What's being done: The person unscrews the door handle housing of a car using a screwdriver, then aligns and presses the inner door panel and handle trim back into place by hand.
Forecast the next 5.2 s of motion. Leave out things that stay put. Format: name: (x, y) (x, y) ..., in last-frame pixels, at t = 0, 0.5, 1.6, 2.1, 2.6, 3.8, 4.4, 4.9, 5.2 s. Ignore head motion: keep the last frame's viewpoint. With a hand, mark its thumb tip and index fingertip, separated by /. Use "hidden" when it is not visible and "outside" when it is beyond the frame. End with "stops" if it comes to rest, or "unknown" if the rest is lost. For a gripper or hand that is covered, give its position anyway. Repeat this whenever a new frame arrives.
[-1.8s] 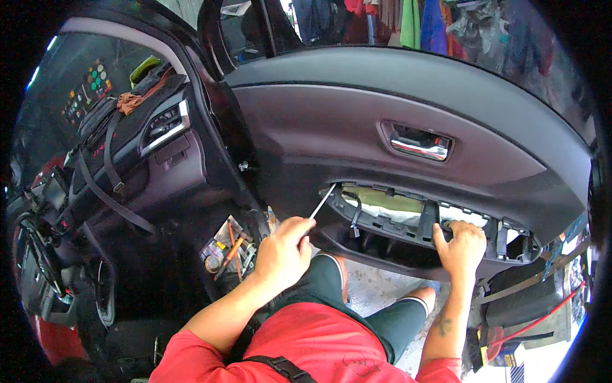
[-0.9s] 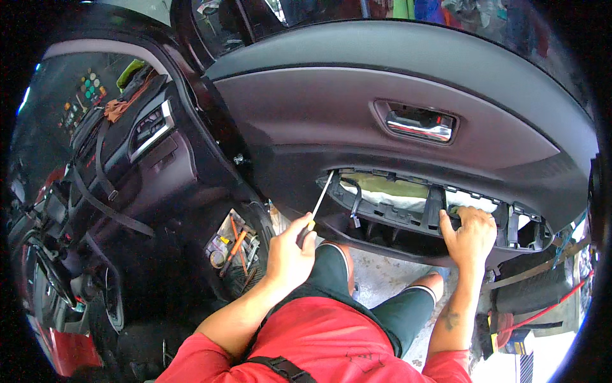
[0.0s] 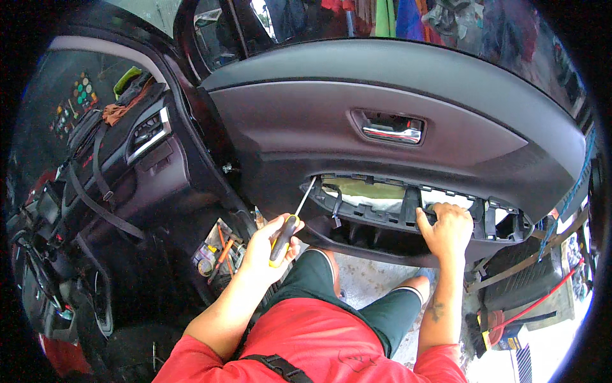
yellow and black screwdriver: (295, 218) (300, 224) (296, 228) (304, 227) (302, 223) (304, 224) (303, 224) (301, 217) (298, 215)
left hand: (280, 216)/(289, 214) (300, 230)/(296, 217) (282, 236)/(291, 227) (296, 237)/(296, 223) (296, 232)/(296, 218) (296, 234)/(298, 220) (294, 232)/(297, 220) (298, 221)/(304, 214) (296, 237)/(293, 217)

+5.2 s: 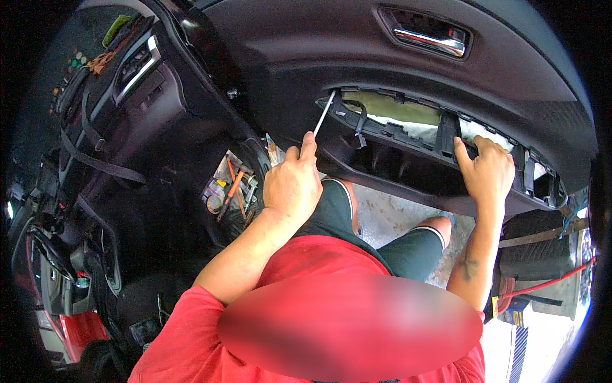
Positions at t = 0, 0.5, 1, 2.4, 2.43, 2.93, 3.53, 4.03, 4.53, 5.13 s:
yellow and black screwdriver: (313, 137) (308, 140) (309, 140) (300, 139) (289, 146) (259, 185) (414, 250) (408, 265) (490, 253) (477, 229)
small metal screw: hidden hidden hidden hidden hidden hidden hidden hidden (404, 143) (399, 130)
left hand: (310, 162)/(307, 138) (293, 145)/(300, 133) (309, 147)/(308, 123) (298, 156)/(298, 133) (290, 161)/(289, 137) (250, 200)/(253, 185) (273, 244)/(268, 241) (263, 220)/(261, 218) (394, 146)/(399, 137) (390, 130)/(395, 123)
right hand: (459, 140)/(476, 148) (457, 144)/(475, 153) (455, 141)/(473, 151) (464, 143)/(482, 141) (465, 144)/(482, 137) (297, 193)/(289, 166) (393, 246)/(392, 252) (400, 262)/(408, 263) (521, 285)/(510, 255) (479, 252)/(497, 233)

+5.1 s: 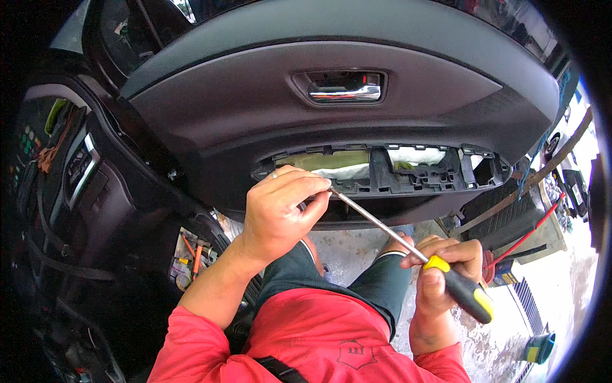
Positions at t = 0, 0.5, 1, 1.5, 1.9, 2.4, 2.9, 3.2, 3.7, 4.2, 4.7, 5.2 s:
yellow and black screwdriver: (423, 258) (423, 246) (418, 243) (421, 247) (397, 269) (383, 241) (382, 170) (374, 161) (334, 144) (334, 139) (337, 131) (345, 133)
small metal screw: (331, 190) (320, 180) (323, 190) (328, 192) (324, 178) (334, 126) (346, 75) (345, 79) hidden hidden hidden hidden
left hand: (323, 191)/(326, 186) (315, 185)/(311, 175) (316, 193)/(319, 187) (319, 195)/(325, 188) (316, 182)/(320, 167) (322, 158)/(323, 124) (319, 182)/(323, 172) (316, 184)/(320, 173) (353, 269)/(342, 275) (345, 296)/(328, 305) (336, 359)/(336, 299) (359, 357)/(344, 293)
right hand: (427, 279)/(444, 251) (430, 258)/(447, 241) (427, 255)/(442, 237) (427, 258)/(442, 243) (376, 291)/(413, 269) (360, 260)/(400, 252) (358, 170)/(386, 160) (354, 161)/(379, 151) (301, 139)/(346, 138) (322, 184)/(327, 161) (290, 173)/(313, 150) (289, 160)/(342, 155)

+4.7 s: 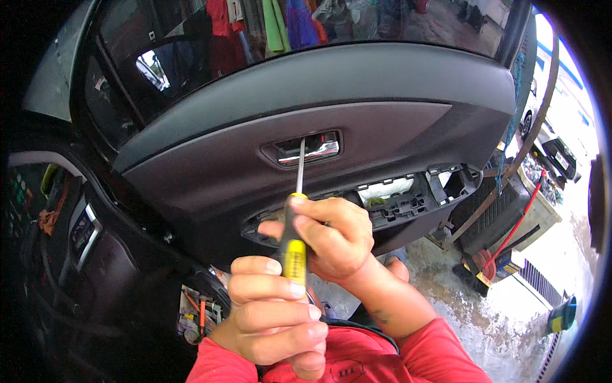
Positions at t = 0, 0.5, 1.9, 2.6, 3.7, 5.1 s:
yellow and black screwdriver: (297, 203) (302, 205) (326, 184) (309, 194) (312, 200) (301, 202)
left hand: (321, 370)/(314, 327) (335, 365)/(314, 322) (317, 362)/(243, 279) (245, 337)/(235, 275) (358, 297)/(327, 277) (345, 321)/(299, 259)
right hand: (270, 235)/(283, 217) (267, 225)/(307, 217) (308, 251)/(325, 233) (307, 249)/(327, 234) stops

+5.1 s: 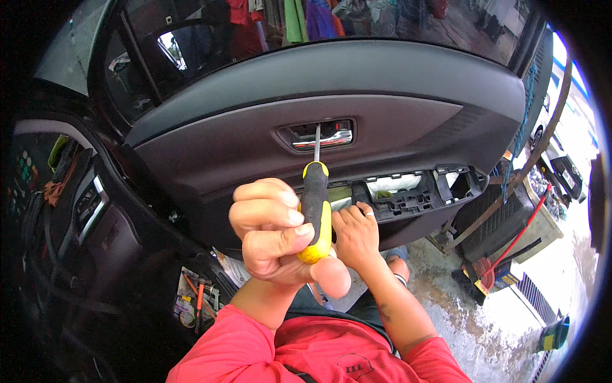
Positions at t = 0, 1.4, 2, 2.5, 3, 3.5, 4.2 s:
yellow and black screwdriver: (316, 177) (329, 182) (306, 175) (308, 178) (324, 179) (357, 181) (353, 178)
left hand: (349, 300)/(309, 234) (364, 313)/(350, 262) (329, 289)/(292, 250) (325, 277)/(302, 252) (316, 230)/(311, 211) (343, 238)/(340, 226) (340, 232)/(337, 219)
right hand: (316, 235)/(336, 223) (322, 234)/(335, 223) (318, 237)/(335, 224) (321, 268)/(295, 267) (337, 281)/(320, 247) (380, 240)/(375, 197) (370, 223)/(374, 189)

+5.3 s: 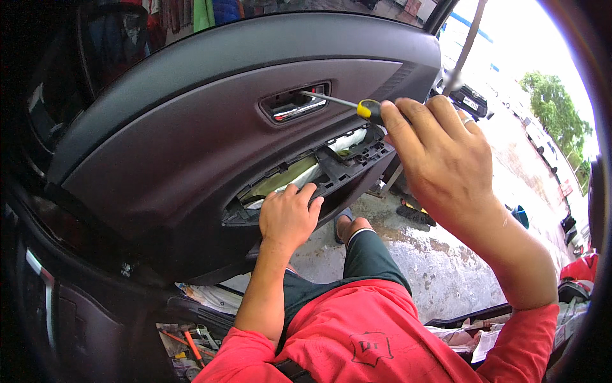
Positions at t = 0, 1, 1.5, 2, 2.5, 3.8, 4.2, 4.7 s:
yellow and black screwdriver: (365, 109) (361, 129) (369, 116) (362, 107) (361, 116) (364, 117) (361, 129) (363, 129)
right hand: (400, 140)/(394, 114) (382, 160)/(387, 143) (393, 132)/(388, 116) (409, 148)/(392, 112) (391, 127)/(395, 141) (386, 157)/(384, 124) (379, 131)/(387, 139) (392, 167)/(368, 131)

